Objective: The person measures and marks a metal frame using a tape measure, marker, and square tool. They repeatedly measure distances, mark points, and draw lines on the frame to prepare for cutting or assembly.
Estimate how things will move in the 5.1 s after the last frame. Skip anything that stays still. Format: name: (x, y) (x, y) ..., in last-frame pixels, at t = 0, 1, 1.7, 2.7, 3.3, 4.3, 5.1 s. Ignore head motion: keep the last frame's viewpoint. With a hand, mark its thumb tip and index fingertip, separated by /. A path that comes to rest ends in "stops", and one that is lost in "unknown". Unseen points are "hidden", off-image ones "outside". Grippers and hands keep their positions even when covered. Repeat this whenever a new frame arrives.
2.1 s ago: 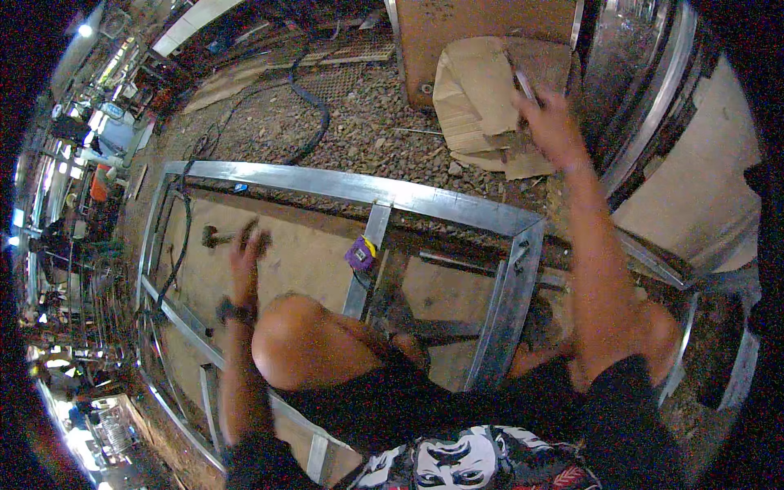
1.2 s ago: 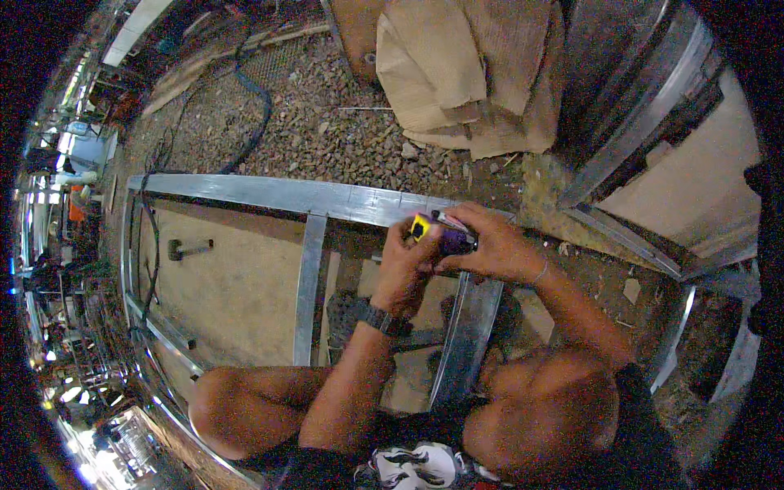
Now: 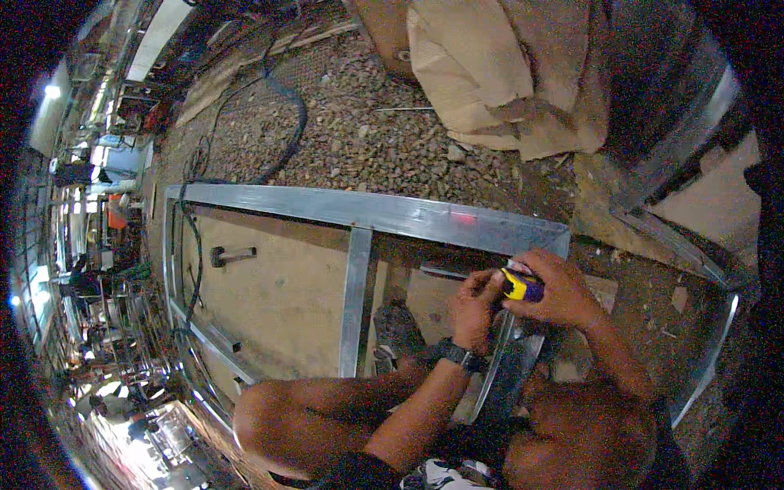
purple and yellow tape measure: (521, 287) (585, 278) (580, 278) (585, 278) (587, 276) (577, 276) (569, 279)
white marker pen: (519, 267) (591, 268) (582, 265) (588, 263) (590, 262) (588, 255) (596, 169)
left hand: (498, 272)/(502, 273) (427, 240)/(433, 250) (536, 267)/(523, 262) (540, 267)/(522, 254) (543, 266)/(527, 255) (535, 263)/(521, 256) (529, 266)/(519, 265)
right hand: (513, 307)/(520, 259) (588, 300)/(588, 271) (573, 294)/(572, 266) (575, 300)/(577, 255) (578, 298)/(584, 255) (571, 280)/(583, 243) (619, 192)/(576, 201)

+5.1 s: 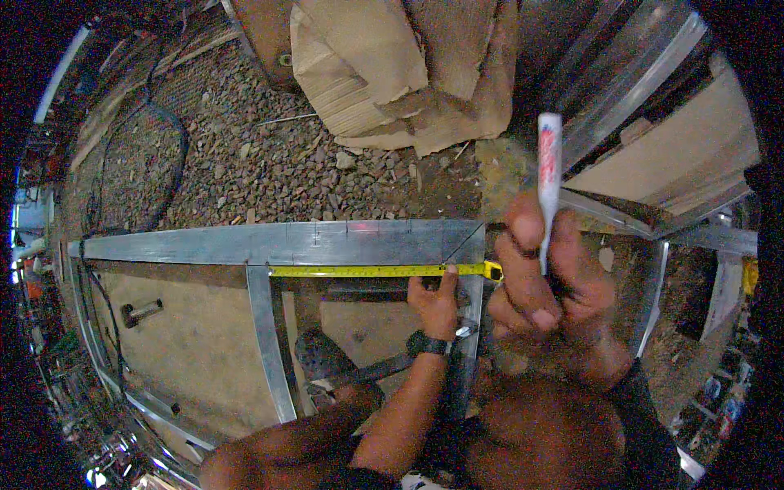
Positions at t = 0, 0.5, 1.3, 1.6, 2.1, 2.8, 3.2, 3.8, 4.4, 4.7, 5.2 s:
purple and yellow tape measure: (492, 271) (496, 273) (514, 272) (515, 272) (512, 272) (513, 273) (512, 272) (513, 272) (521, 270) stops
white marker pen: (548, 184) (506, 269) (461, 254) (459, 257) (455, 258) (438, 241) (421, 250) (432, 235) (396, 244) (395, 245) (410, 221)
left hand: (449, 267)/(437, 267) (461, 269)/(440, 263) (456, 272)/(442, 263) (460, 270)/(443, 262) (459, 270)/(444, 261) (458, 270)/(443, 259) (460, 272)/(442, 258) (461, 272)/(444, 259) (472, 273)/(450, 260) (474, 272)/(454, 261) (468, 271)/(448, 259)
right hand: (577, 211)/(524, 224) (564, 224)/(518, 224) (426, 254)/(440, 256) (427, 253)/(440, 259) (423, 254)/(437, 261) (399, 248)/(417, 253) (388, 257)/(406, 258) (394, 240)/(412, 244) (362, 253)/(381, 256) (362, 254)/(381, 258) (374, 229)/(390, 232)

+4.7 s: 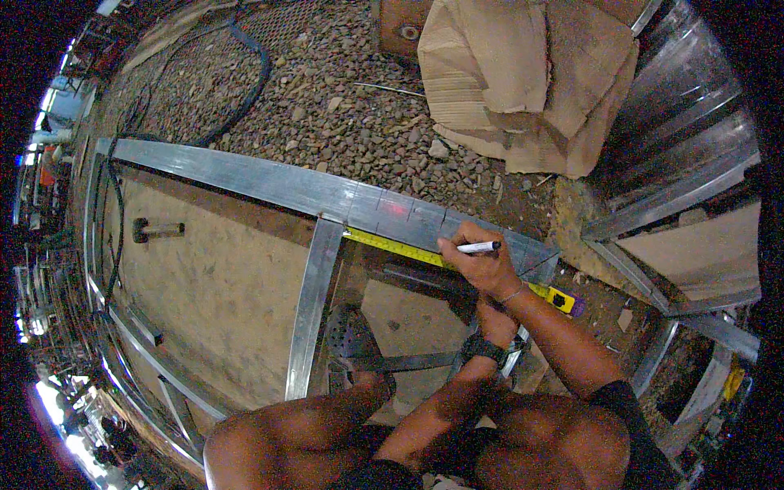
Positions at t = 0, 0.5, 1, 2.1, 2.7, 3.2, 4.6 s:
purple and yellow tape measure: (565, 303) (566, 302) (568, 300) (574, 296) (572, 293) (559, 298) (557, 289)
white marker pen: (475, 247) (492, 229) (452, 233) (437, 218) (422, 232) (579, 302) (566, 294)
left hand: (521, 294)/(504, 279) (519, 291)/(501, 275) (526, 295)/(517, 289) (520, 292)/(517, 283) (524, 287)/(519, 278) (524, 282)/(504, 274) (513, 272)/(506, 263)
right hand: (441, 246)/(457, 255) (456, 225)/(469, 234) (418, 232)/(434, 239) (402, 222)/(414, 217) (394, 234)/(406, 231) (554, 305)/(575, 272) (554, 294)/(574, 273)

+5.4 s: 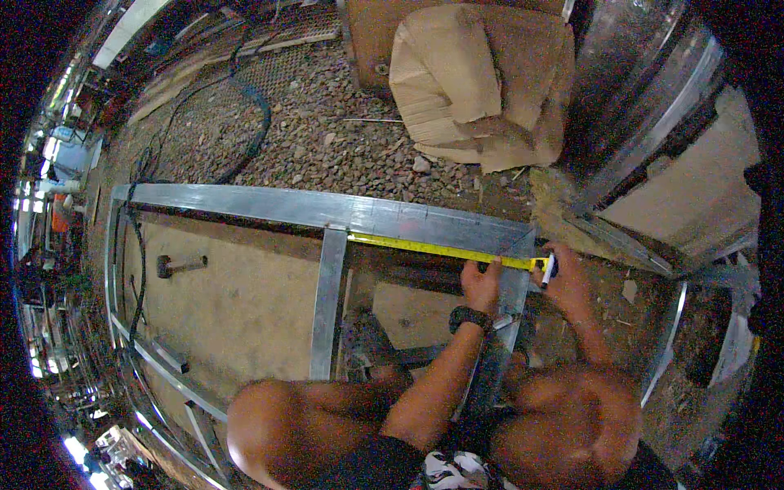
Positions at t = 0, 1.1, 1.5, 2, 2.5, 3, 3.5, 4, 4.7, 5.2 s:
white marker pen: (548, 268) (543, 269) (543, 268) (487, 244) (483, 245) (472, 239) (458, 236) (461, 232) (426, 230) (468, 213)
right hand: (540, 272)/(550, 250) (534, 271)/(546, 246) (528, 257)/(538, 237) (465, 247)/(474, 245) (462, 248)/(471, 248) (448, 245)/(458, 243) (439, 243)/(445, 238) (437, 240)/(446, 236) (406, 243)/(412, 235) (442, 220)/(449, 217)

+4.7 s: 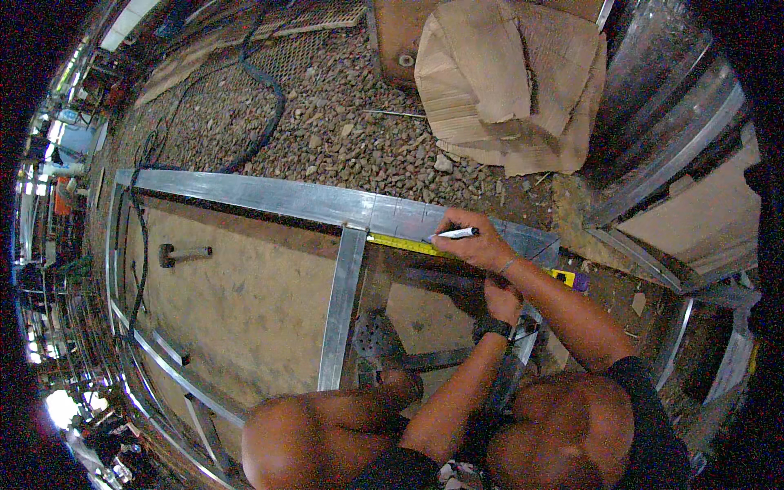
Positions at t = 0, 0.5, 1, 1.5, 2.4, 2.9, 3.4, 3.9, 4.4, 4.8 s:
purple and yellow tape measure: (568, 279) (568, 280) (547, 285) (550, 285) (554, 284) (568, 337) (570, 326) stops
white marker pen: (456, 233) (500, 219) (541, 244) (527, 245) (582, 294) (583, 339) (580, 334) (599, 333) (681, 318) (627, 254)
steel try square with black handle: (429, 360) (429, 360) (429, 360) (429, 360) (429, 360) (429, 360) (429, 360) (434, 350) (453, 333) (447, 325)
small metal hinges: (526, 330) (526, 330) (526, 330) (526, 330) (533, 343) (538, 351) (432, 315) (438, 338) stops
left hand: (517, 273)/(505, 264) (521, 270)/(511, 260) (514, 269)/(507, 257) (509, 270)/(503, 257) (530, 303)/(515, 287) (509, 344)/(509, 330) (411, 303)/(402, 295) (401, 338)/(394, 324) (395, 319)/(393, 304) (394, 219)/(385, 198)
right hand: (435, 244)/(441, 236) (474, 224)/(481, 221) (521, 255)/(526, 250) (507, 256)/(513, 251) (567, 287)/(578, 280) (545, 406)/(555, 398) (552, 405)/(562, 393) (556, 397)/(567, 384) (636, 335)/(649, 318) (593, 297)/(615, 240)

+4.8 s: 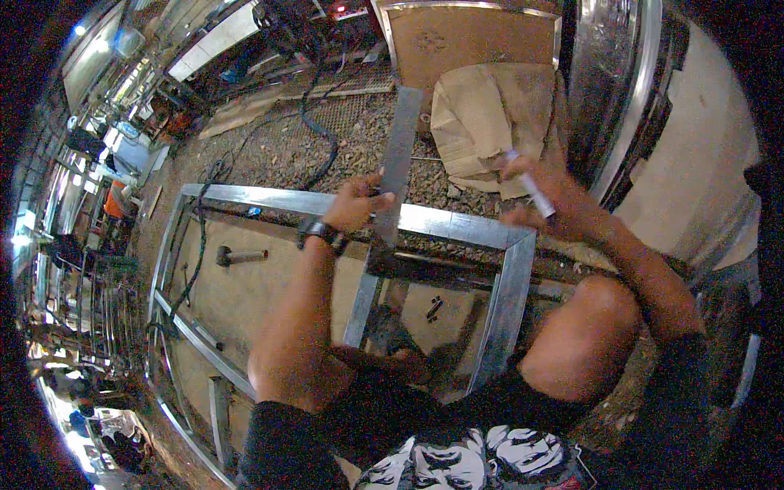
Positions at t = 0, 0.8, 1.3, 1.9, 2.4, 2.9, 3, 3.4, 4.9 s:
white marker pen: (530, 186) (481, 281) (551, 126) (513, 189) (494, 210) (492, 209) (492, 209) (491, 208) (409, 215)
steel try square with black handle: (392, 196) (416, 203) (453, 91) (416, 194) (405, 208) (400, 207) (400, 206) (399, 207) (390, 214)
left hand: (390, 202)/(387, 195) (416, 253)/(421, 259) (414, 203)/(386, 201) (424, 256)/(415, 267) (423, 247)/(422, 251) (417, 245)/(423, 249) stops
right hand: (515, 221)/(518, 180) (475, 291)/(473, 276) (524, 125)/(531, 108) (498, 191)/(501, 195) (477, 212)/(477, 208) (473, 212)/(474, 208) (473, 212)/(473, 208) (472, 212)/(472, 208) (404, 220)/(410, 224)

